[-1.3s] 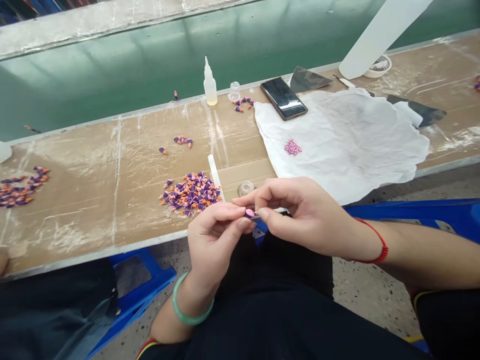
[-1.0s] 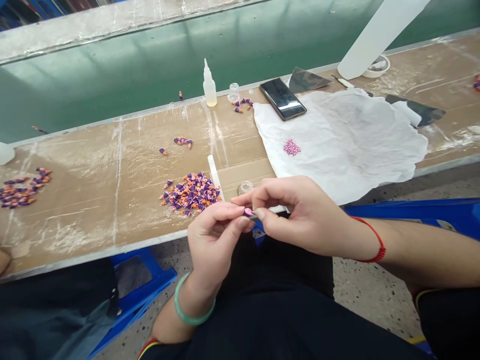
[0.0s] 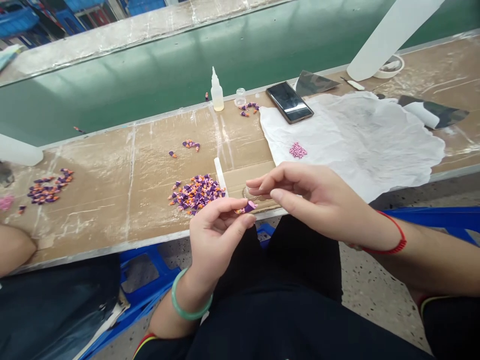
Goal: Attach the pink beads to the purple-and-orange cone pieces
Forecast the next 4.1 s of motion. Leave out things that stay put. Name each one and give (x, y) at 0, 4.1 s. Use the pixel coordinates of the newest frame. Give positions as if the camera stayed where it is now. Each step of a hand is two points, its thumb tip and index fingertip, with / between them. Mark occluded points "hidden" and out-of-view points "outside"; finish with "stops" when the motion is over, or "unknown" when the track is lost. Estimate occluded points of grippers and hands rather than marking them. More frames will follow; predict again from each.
purple-and-orange cone piece: (247, 208) (186, 143)
left hand: (256, 214)/(247, 204) (190, 146)/(185, 147)
right hand: (267, 195)/(263, 199) (341, 127)/(333, 133)

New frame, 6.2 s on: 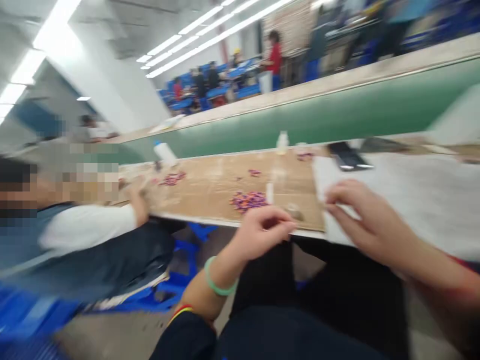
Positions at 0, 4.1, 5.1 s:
left hand: (305, 231)/(296, 235) (296, 196)/(293, 203) (293, 187)/(289, 193)
right hand: (326, 209)/(329, 216) (298, 204)/(298, 200) (308, 196)/(312, 200)

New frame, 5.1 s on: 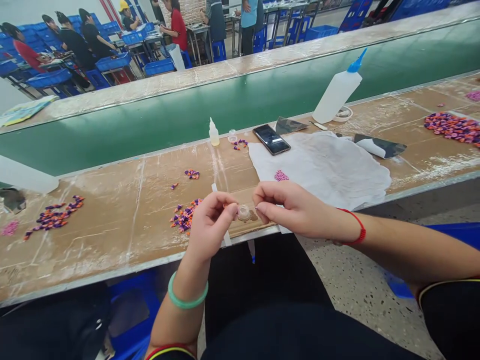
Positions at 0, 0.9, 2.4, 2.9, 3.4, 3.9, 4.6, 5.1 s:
purple-and-orange cone piece: hidden (224, 231) (235, 243) (235, 243) (234, 244) (247, 246) (242, 237) (235, 219)
small pink bead: hidden hidden (237, 240) (237, 240) (238, 240) (248, 244) (246, 235) (238, 217)
left hand: (241, 203)/(237, 208) (231, 232)/(226, 233) (240, 248)/(234, 245) (240, 246)/(234, 245) (242, 245)/(236, 240) (246, 246)/(248, 245) (247, 235)/(248, 239) (239, 221)/(239, 222)
right hand: (260, 209)/(266, 214) (248, 211)/(254, 213) (242, 239)/(250, 247) (246, 237)/(246, 249) (246, 237)/(241, 246) (254, 239)/(252, 248) (255, 231)/(257, 244) (273, 200)/(272, 205)

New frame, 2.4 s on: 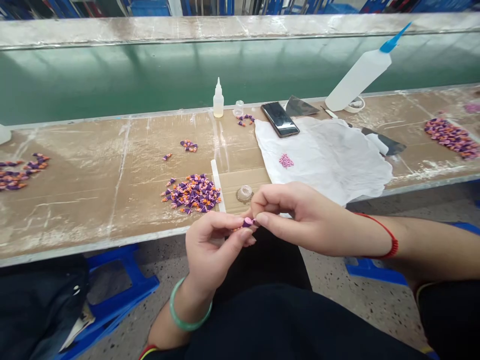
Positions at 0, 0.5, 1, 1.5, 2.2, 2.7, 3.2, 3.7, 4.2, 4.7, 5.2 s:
purple-and-orange cone piece: (247, 223) (247, 223) (246, 224) (262, 228) (251, 218) (240, 198) (184, 147) hidden hidden hidden hidden
purple-and-orange cone piece: hidden hidden hidden hidden hidden hidden hidden hidden (206, 188) (216, 211) (233, 213)
small pink bead: (248, 220) (249, 220) (251, 220) (263, 226) (257, 216) (244, 196) hidden hidden hidden hidden hidden
left hand: (251, 229)/(245, 226) (253, 227)/(246, 226) (255, 226)/(250, 220) (257, 227)/(264, 227) (257, 216)/(259, 220) (245, 201)/(245, 201) (183, 149)/(186, 150) (186, 150)/(193, 148) (216, 190)/(209, 194) (220, 210)/(220, 214) (240, 212)/(239, 221)
right hand: (256, 219)/(264, 229) (260, 218)/(259, 231) (260, 217)/(253, 227) (271, 220)/(270, 230) (270, 211)/(271, 226) (286, 181)/(283, 187) (296, 159)/(293, 164) (312, 160)/(307, 164) (293, 170)/(292, 172) (288, 171)/(287, 173) (289, 170)/(287, 175)

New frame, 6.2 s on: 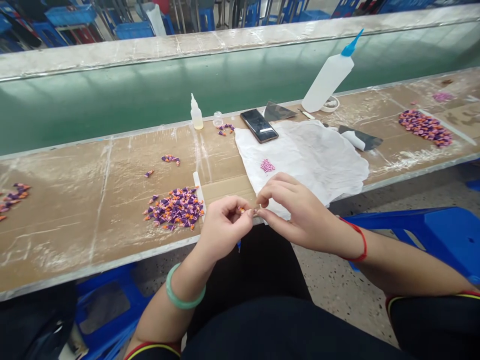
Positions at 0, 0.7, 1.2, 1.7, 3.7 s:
purple-and-orange cone piece: (244, 211) (241, 214) (242, 219) (231, 214) (173, 250)
left hand: (255, 213)/(251, 220) (258, 214)/(248, 222) (248, 218)/(249, 228) (239, 215)/(240, 222) (176, 261)/(181, 248)
right hand: (258, 208)/(262, 213) (262, 210)/(257, 218) (262, 216)/(261, 223) (249, 213)/(253, 220) unknown

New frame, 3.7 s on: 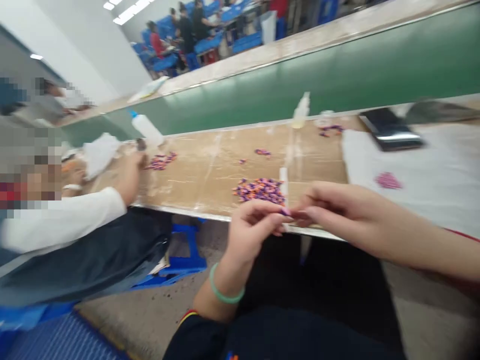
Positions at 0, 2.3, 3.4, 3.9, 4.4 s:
purple-and-orange cone piece: (283, 212) (305, 213) (301, 213) (294, 205) (242, 206)
small pink bead: hidden (313, 213) (306, 212) (300, 204) hidden
left hand: (294, 218)/(284, 216) (324, 228)/(303, 218) (332, 221)/(303, 225) (317, 210)/(298, 213) (242, 208)/(241, 209)

